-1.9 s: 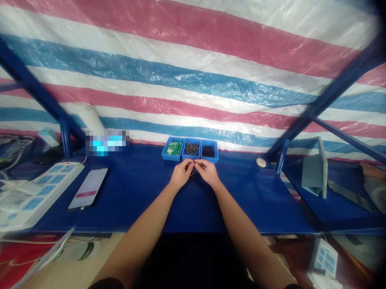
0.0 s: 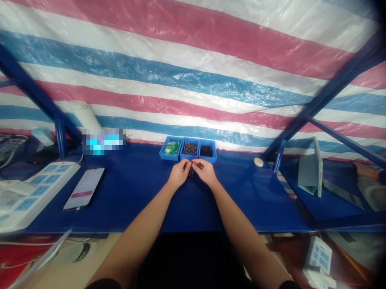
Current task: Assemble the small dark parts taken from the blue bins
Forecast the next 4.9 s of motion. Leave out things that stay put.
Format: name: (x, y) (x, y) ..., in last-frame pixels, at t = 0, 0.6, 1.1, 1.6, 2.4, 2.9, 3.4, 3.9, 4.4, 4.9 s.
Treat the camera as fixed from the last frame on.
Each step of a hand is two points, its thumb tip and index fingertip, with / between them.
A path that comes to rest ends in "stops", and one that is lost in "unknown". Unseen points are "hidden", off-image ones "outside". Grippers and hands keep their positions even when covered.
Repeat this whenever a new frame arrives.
right hand: (194, 165)/(192, 161) (194, 165)/(192, 161) (194, 164)/(193, 161) (194, 164)/(193, 160) (194, 164)/(193, 161) (194, 164)/(193, 161) (194, 164)/(193, 161) (193, 165)/(192, 161) (196, 161)/(199, 150) (196, 167)/(190, 162)

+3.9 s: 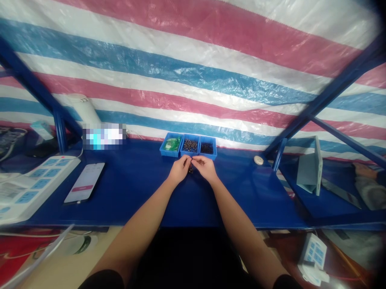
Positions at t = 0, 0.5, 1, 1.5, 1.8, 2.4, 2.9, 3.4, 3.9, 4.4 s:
right hand: (193, 162)/(192, 158) (196, 158)/(199, 147) (195, 164)/(189, 159) (194, 163)/(190, 159) (195, 164)/(193, 163) (196, 159)/(193, 157) stops

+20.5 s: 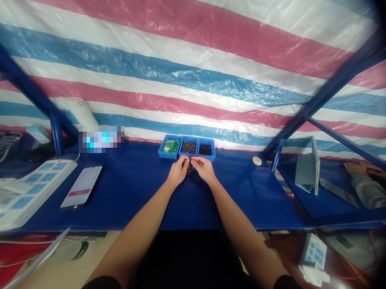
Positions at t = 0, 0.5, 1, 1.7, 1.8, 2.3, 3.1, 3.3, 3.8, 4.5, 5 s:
right hand: (192, 162)/(191, 158) (192, 162)/(191, 158) (192, 162)/(192, 158) (193, 158)/(194, 151) (194, 158)/(194, 151) (192, 170)/(189, 167) (194, 160)/(194, 160) stops

